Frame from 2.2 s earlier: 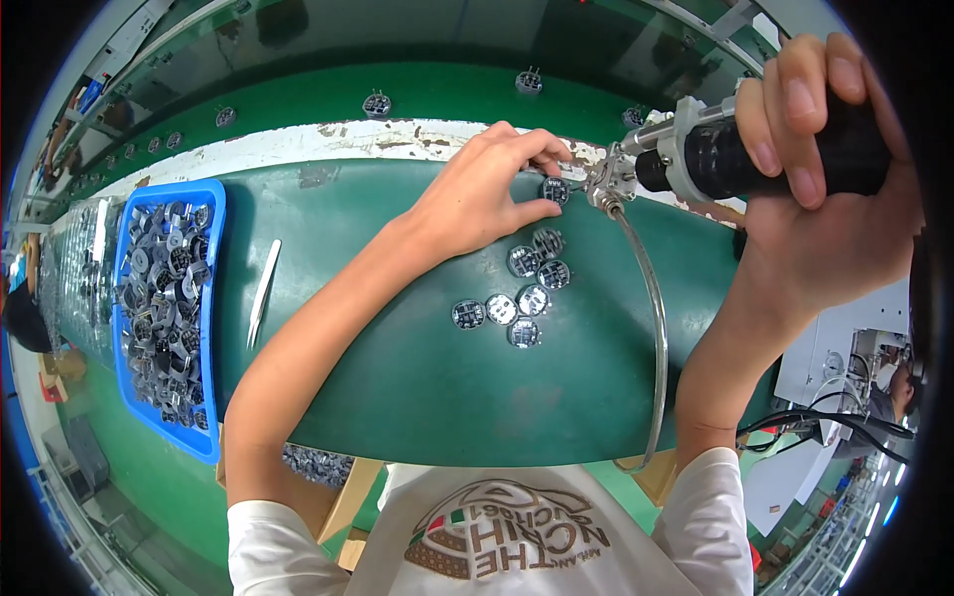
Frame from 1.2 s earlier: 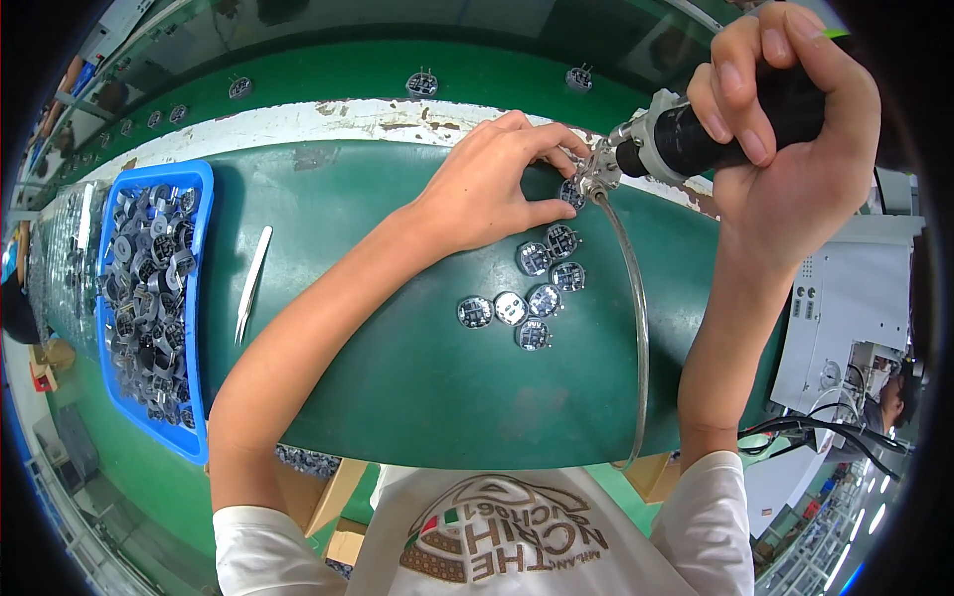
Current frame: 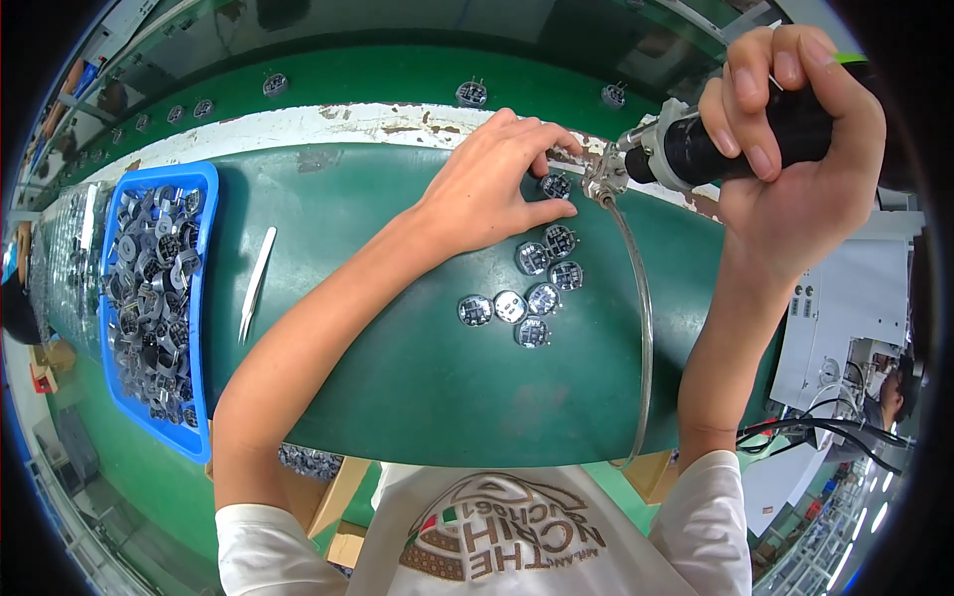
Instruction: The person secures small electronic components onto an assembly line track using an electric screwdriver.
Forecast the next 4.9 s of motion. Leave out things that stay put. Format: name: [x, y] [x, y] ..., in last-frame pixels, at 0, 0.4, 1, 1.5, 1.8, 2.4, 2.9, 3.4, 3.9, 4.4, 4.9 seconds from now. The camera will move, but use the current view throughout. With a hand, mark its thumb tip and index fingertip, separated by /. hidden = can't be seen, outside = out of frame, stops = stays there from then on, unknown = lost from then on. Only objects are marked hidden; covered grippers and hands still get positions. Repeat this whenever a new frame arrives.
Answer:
black electric screwdriver: [730, 140] [727, 138] [709, 119] [863, 250] [906, 269] [889, 253] [885, 239] [873, 229] [878, 232] [874, 226] [900, 253]
bunch of round electronic components: [532, 288] [532, 288] [532, 288] [532, 288] [566, 290] [481, 263] [280, 283] [104, 339] hidden hidden hidden
small round electronic component: hidden hidden hidden hidden hidden hidden hidden [209, 256] [209, 256] [209, 256] [242, 225]
left hand: [561, 209]/[576, 152] [561, 210]/[578, 152] [560, 210]/[572, 158] [562, 224]/[559, 186] [581, 338]/[595, 254] [495, 276]/[493, 257] [304, 271]/[291, 273] [106, 315]/[98, 305] [331, 284]/[290, 250] [178, 303]/[172, 297] [253, 221]/[245, 205]
right hand: [834, 76]/[790, 74] [820, 69]/[779, 71] [823, 50]/[787, 79] unknown

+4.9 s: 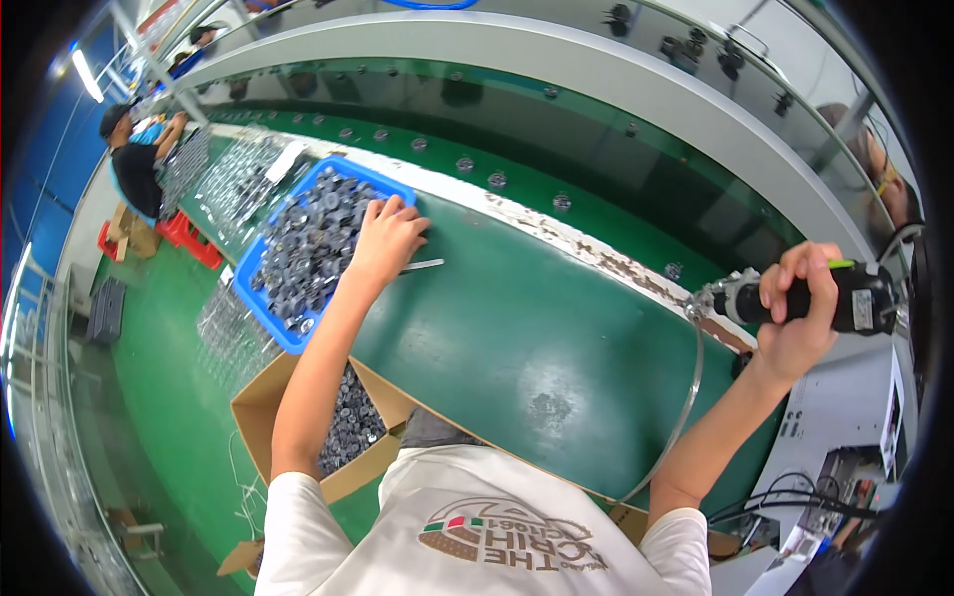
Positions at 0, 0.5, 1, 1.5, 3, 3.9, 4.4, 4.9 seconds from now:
black electric screwdriver: [797, 298] [793, 291] [763, 290] [690, 261] [666, 245] [694, 256] [673, 249] [673, 249]
small round electronic component: [417, 234] [389, 207] hidden hidden hidden hidden hidden hidden
small round electronic component: [562, 203] [562, 203] [589, 216] [609, 299] [610, 302] [606, 290] stops
left hand: [422, 236]/[422, 225] [393, 209]/[394, 198] [596, 232]/[585, 217] [602, 317]/[614, 296] [605, 316]/[610, 296] [608, 306]/[600, 283] stops
right hand: [818, 254]/[801, 264] [816, 249]/[798, 259] [833, 257]/[807, 265] [753, 224]/[722, 230] [710, 196]/[692, 215] [746, 213]/[731, 221] [717, 208]/[700, 219] [713, 201]/[700, 221]

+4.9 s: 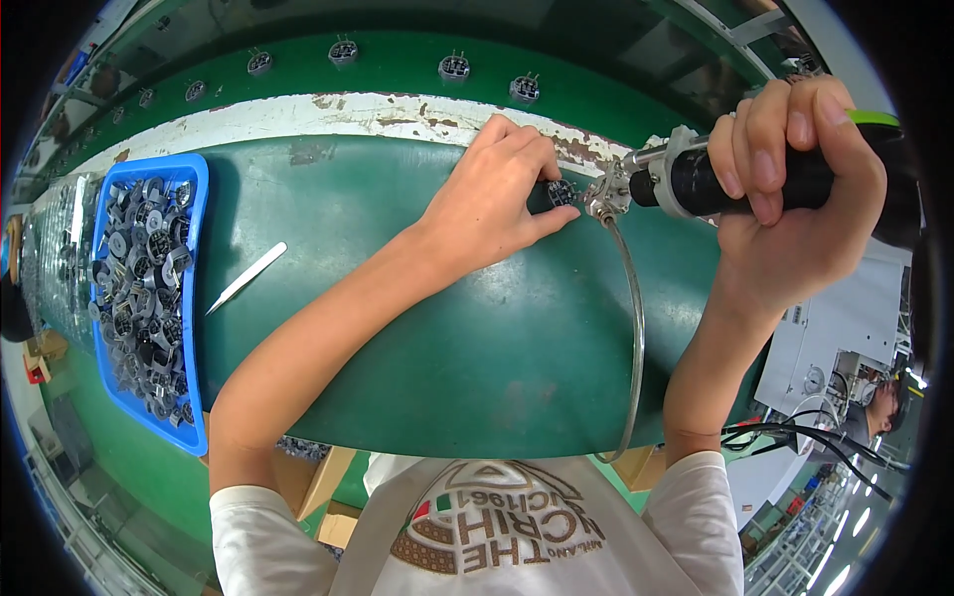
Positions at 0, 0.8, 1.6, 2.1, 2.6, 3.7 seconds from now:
black electric screwdriver: [745, 176] [831, 249] [813, 222] [758, 202] [731, 180] [757, 185]
small round electronic component: [560, 194] [568, 281] stops
small round electronic component: [523, 89] [523, 89] [572, 216] [568, 214] [563, 212] [556, 194]
left hand: [561, 209]/[544, 179] [580, 211]/[553, 167] [551, 230]/[561, 198] [548, 232]/[554, 200] [547, 231]/[552, 193] [554, 213]/[536, 182]

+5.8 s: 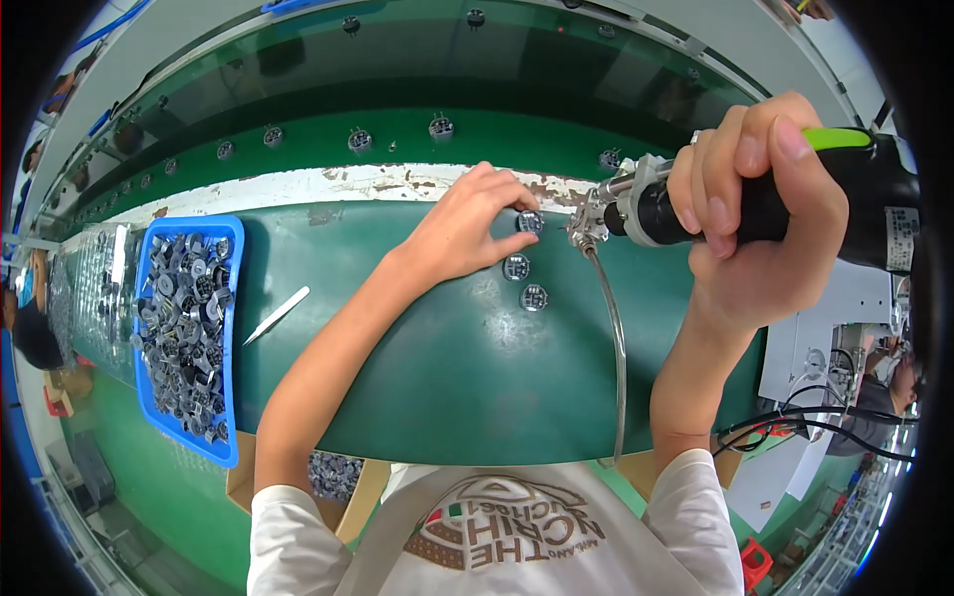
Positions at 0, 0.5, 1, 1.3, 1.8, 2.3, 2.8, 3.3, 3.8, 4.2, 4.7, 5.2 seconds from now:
black electric screwdriver: [738, 201] [646, 180] [632, 178] [628, 178] [637, 160] [652, 178] [633, 171] [641, 177] [669, 197] [686, 197] [715, 196] [703, 189]
small round electronic component: [529, 222] [522, 245] stops
left hand: [527, 233]/[528, 208] [527, 266]/[526, 233] [522, 267]/[522, 233] [522, 265]/[522, 233] [528, 268]/[520, 237] [529, 266]/[523, 238] [528, 268]/[520, 237] [528, 268]/[521, 235] [525, 270]/[532, 230] [532, 253]/[533, 229] [490, 231]/[498, 217] [517, 266]/[510, 239]
right hand: [781, 117]/[738, 146] [665, 103]/[630, 137] [640, 107]/[615, 140] [638, 107]/[613, 141] [622, 62]/[623, 119] [686, 86]/[651, 127] [630, 79]/[608, 129] [686, 90]/[656, 130] [744, 105]/[700, 141] [777, 120]/[732, 145] [783, 119]/[750, 167] [730, 95]/[699, 140]

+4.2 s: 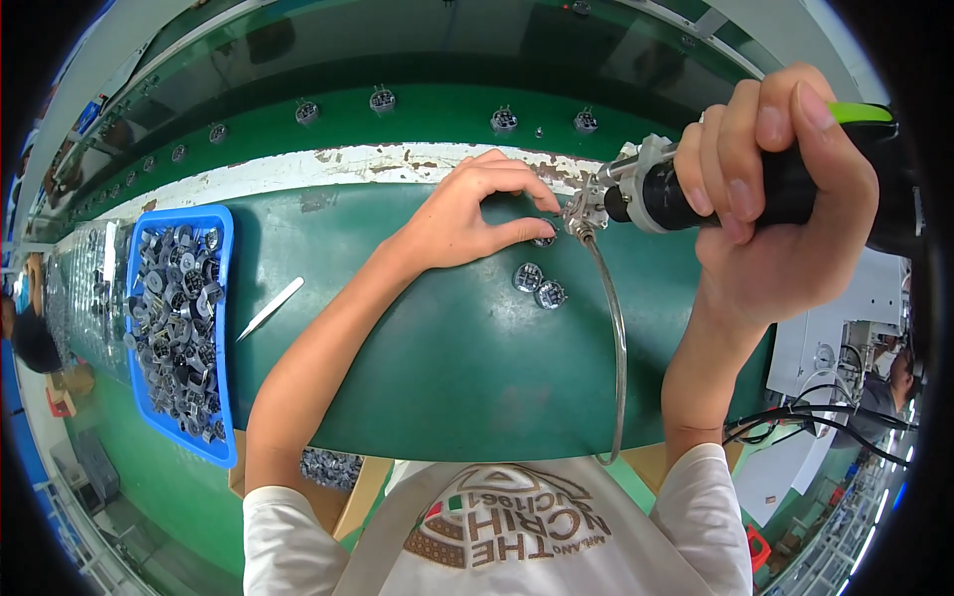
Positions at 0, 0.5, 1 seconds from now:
black electric screwdriver: [730, 186] [760, 188] [748, 179]
left hand: [543, 237]/[544, 211] [498, 213]/[505, 198] [526, 250]/[518, 221]
right hand: [828, 114]/[783, 135] [833, 114]/[798, 160] [779, 79]/[743, 124]

